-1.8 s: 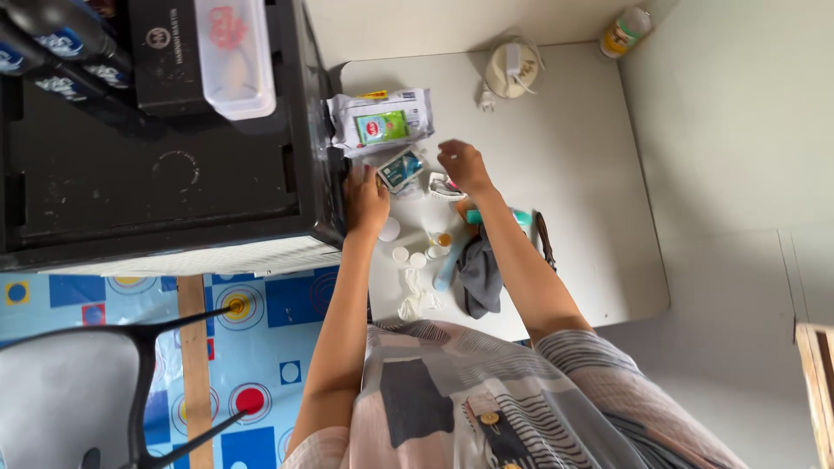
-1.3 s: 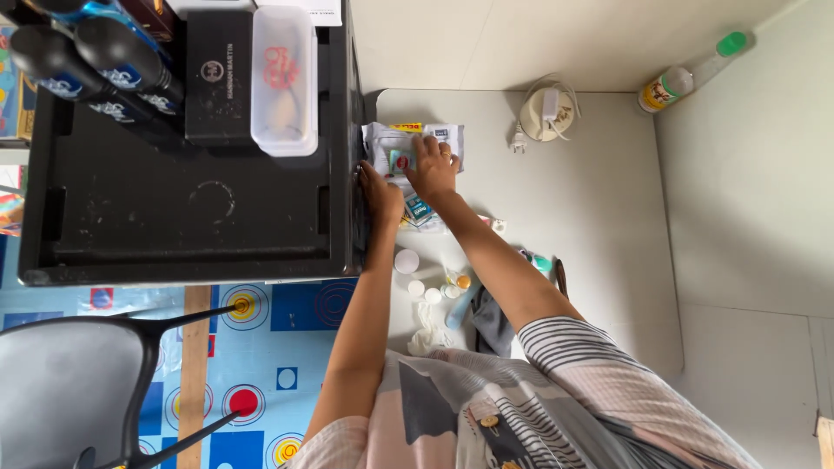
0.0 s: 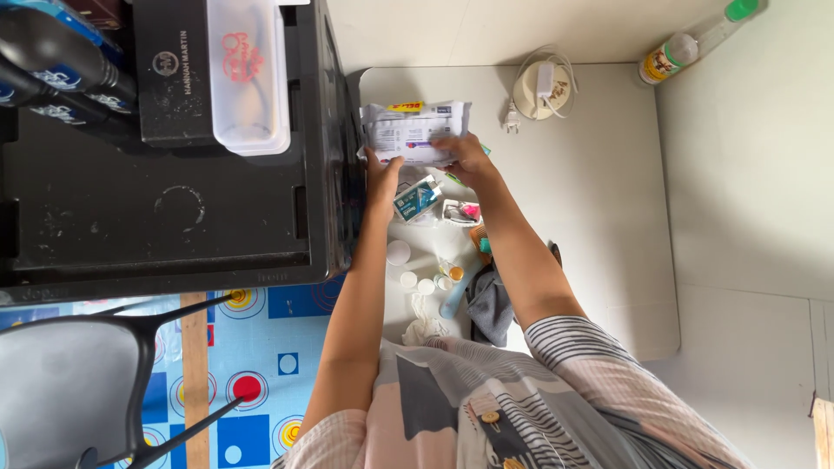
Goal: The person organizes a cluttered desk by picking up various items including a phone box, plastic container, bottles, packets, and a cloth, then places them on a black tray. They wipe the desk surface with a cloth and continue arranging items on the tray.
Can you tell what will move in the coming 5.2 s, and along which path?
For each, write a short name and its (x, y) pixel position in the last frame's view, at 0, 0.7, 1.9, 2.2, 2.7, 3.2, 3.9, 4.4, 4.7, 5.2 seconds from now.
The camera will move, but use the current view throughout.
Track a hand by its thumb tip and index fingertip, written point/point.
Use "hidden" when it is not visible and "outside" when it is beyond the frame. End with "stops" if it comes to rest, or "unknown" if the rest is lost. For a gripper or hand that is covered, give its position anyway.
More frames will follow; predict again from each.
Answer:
white and purple wet wipes pack: (414, 133) (404, 125) stops
teal spouted sachet: (417, 198) (417, 198) (428, 198) (440, 182) (460, 185) (454, 188) (258, 212) (176, 233) (181, 223) (88, 188)
clear Safety Tools plastic bag: (414, 215) hidden (426, 208) (431, 183) (430, 186) (391, 177) (217, 176) (162, 189) (162, 184) (90, 205)
left hand: (402, 155)/(365, 145) (414, 164)/(411, 163) (428, 215)/(414, 205) (438, 206)/(418, 180) (415, 216)/(416, 187) (387, 245)/(368, 211) (113, 246)/(164, 225) (82, 262)/(99, 252) (74, 255)/(101, 242) (30, 265)/outside
right hand: (426, 141)/(438, 130) (412, 160)/(411, 155) (466, 195)/(471, 182) (475, 169)/(470, 162) (486, 175)/(503, 185) (479, 193)/(490, 208) (243, 212)/(267, 202) (138, 238)/(148, 215) (141, 233)/(147, 210) (63, 188)/(42, 168)

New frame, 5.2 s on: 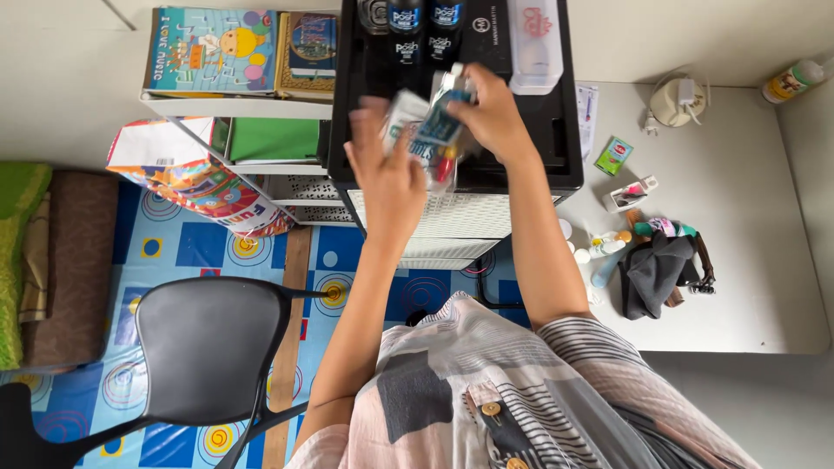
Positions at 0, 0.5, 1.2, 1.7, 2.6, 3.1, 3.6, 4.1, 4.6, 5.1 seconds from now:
teal spouted sachet: (443, 117) (491, 121) (457, 126) (452, 116) (459, 124) stops
clear Safety Tools plastic bag: (420, 137) (409, 119) (396, 106) (397, 103) (393, 111) stops
clear oil bottle with gold cap: (614, 242) (614, 242) (614, 242) (614, 242) hidden hidden hidden (682, 199) (546, 179) (387, 131)
small white spray bottle: (598, 248) (598, 248) (598, 248) (598, 248) (618, 250) (628, 252) (623, 244) (655, 216) (517, 208) (363, 162)
left hand: (415, 159)/(412, 121) (427, 138)/(412, 105) (432, 124)/(435, 95) (433, 137)/(441, 110) (597, 192)/(622, 175) (610, 260)/(622, 237) (623, 255)/(611, 244) (654, 218)/(653, 211) (527, 215)/(536, 197) (385, 171)/(388, 148)
right hand: (450, 108)/(449, 91) (492, 106)/(501, 93) (469, 117)/(468, 103) (453, 124)/(455, 92) (640, 181)/(644, 156) (642, 263)/(629, 221) (630, 249)/(623, 230) (699, 191)/(707, 163) (558, 154)/(540, 125) (393, 114)/(394, 98)

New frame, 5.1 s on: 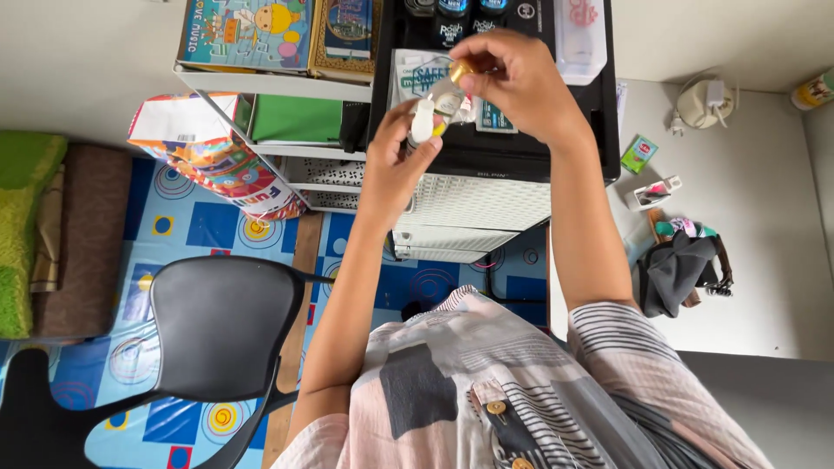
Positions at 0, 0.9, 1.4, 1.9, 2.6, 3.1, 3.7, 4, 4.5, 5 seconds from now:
clear oil bottle with gold cap: (447, 95) outside outside outside outside outside outside outside outside hidden
small white spray bottle: (420, 126) (411, 19) (417, 10) (409, 9) outside outside outside (426, 1) (427, 16) (427, 16)
left hand: (438, 138)/(441, 115) (424, 36)/(422, 35) (425, 25)/(414, 33) (421, 23)/(417, 23) (438, 3)/outside (425, 17)/outside (422, 14)/outside (425, 15)/outside (442, 60)/(436, 43) (503, 113)/(507, 104)
right hand: (454, 78)/(454, 63) outside outside outside (437, 74)/(441, 46) (438, 87)/(440, 55) (439, 85)/(442, 54) (445, 84)/(442, 51) (444, 103)/(446, 63) (506, 145)/(521, 105)

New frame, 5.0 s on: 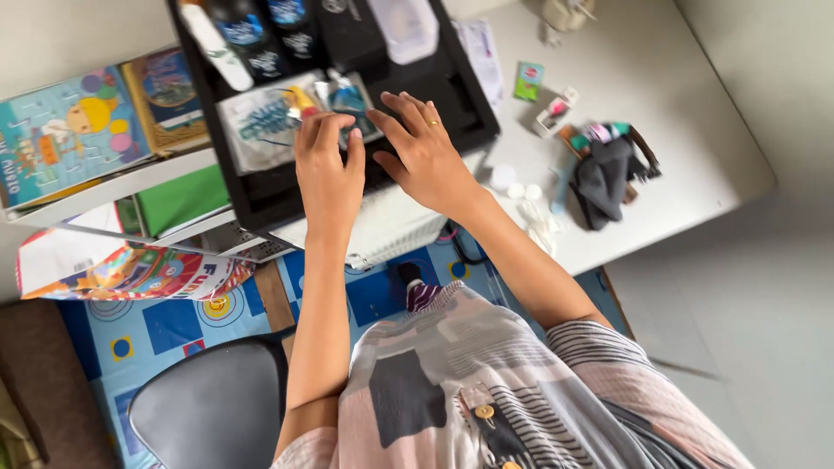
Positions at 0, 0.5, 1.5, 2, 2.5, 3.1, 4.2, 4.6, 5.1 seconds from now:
green Autan sachet: (528, 81) (528, 81) (532, 80) (511, 106) (525, 83) (465, 56) (360, 112) stops
left hand: (354, 133)/(352, 124) (458, 183)/(463, 177) (519, 137)/(519, 126) (510, 145)/(503, 136) (522, 130)/(515, 121) (493, 124)/(496, 92) (442, 132)/(436, 109) (569, 117)/(574, 86) (536, 155)/(529, 140)
right hand: (378, 158)/(370, 114) (463, 181)/(458, 160) (526, 115)/(519, 97) (516, 128)/(513, 99) (530, 92)/(524, 90) (477, 70)/(472, 48) (436, 90)/(421, 82) (581, 89)/(567, 78) (573, 125)/(568, 110)

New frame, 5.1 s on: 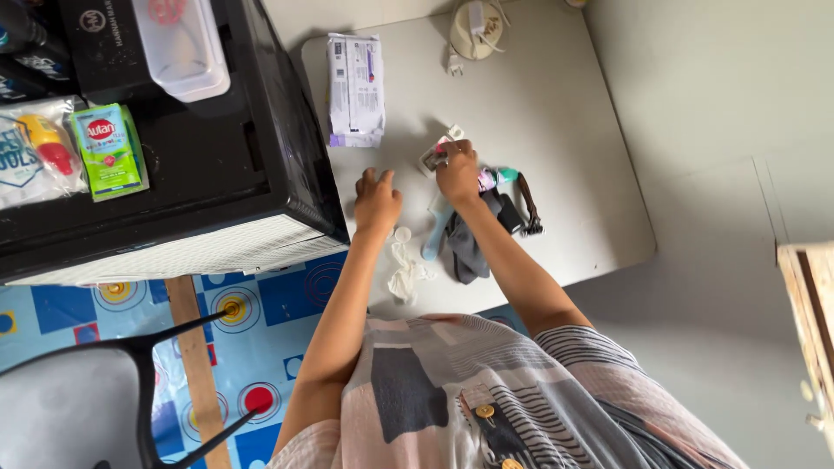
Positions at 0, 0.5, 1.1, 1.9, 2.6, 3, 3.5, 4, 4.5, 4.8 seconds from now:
white and purple wet wipes pack: (356, 90) (363, 84) (366, 75) (362, 101) (399, 135) (391, 148) (404, 153) (448, 155) (561, 123) (580, 109)
left hand: (395, 192)/(392, 174) (367, 153)/(351, 120) (374, 137)/(361, 122) (358, 105)/(339, 100) (392, 164)/(363, 138) (353, 168)/(349, 137) (378, 194)/(361, 153) (417, 191)/(391, 162) (535, 152)/(510, 134) (561, 142)/(540, 135)
right hand: (443, 163)/(440, 147) (389, 128)/(401, 115) (366, 110)/(386, 111) (404, 147)/(400, 131) (406, 149)/(413, 117) (396, 145)/(439, 98) (431, 122)/(425, 129) (471, 131)/(475, 132) (559, 132)/(576, 112) (592, 103)/(598, 104)

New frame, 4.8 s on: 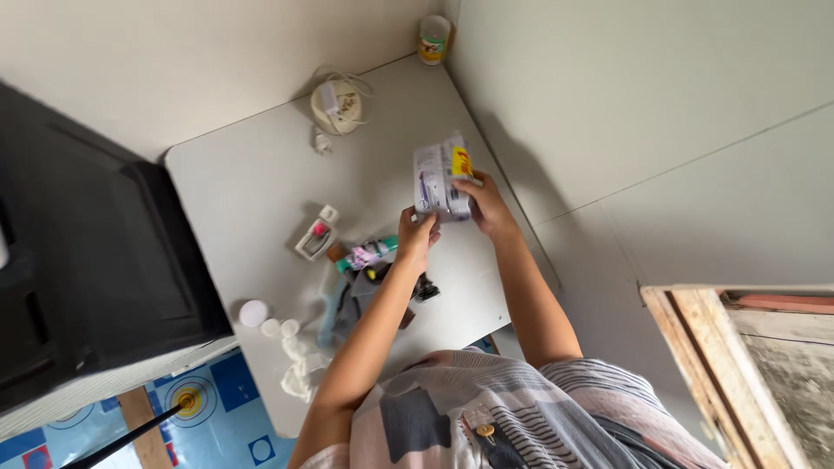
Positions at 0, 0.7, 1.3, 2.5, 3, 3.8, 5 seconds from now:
white and purple wet wipes pack: (443, 179) (453, 120) (453, 109) stops
round cream extension cord reel with charger: (336, 106) (336, 106) (336, 106) (340, 112) (371, 113) (399, 107) (399, 107)
left hand: (436, 212)/(419, 205) (456, 155)/(446, 141) (395, 167)/(390, 160) (335, 137)/(307, 119) (369, 133)/(346, 111) (365, 184)/(362, 174) (349, 337)/(340, 303)
right hand: (446, 177)/(464, 167) (454, 171)/(466, 140) (393, 171)/(392, 139) (350, 131)/(356, 90) (367, 126)/(380, 102) (392, 187)/(385, 176) (381, 267)/(368, 243)

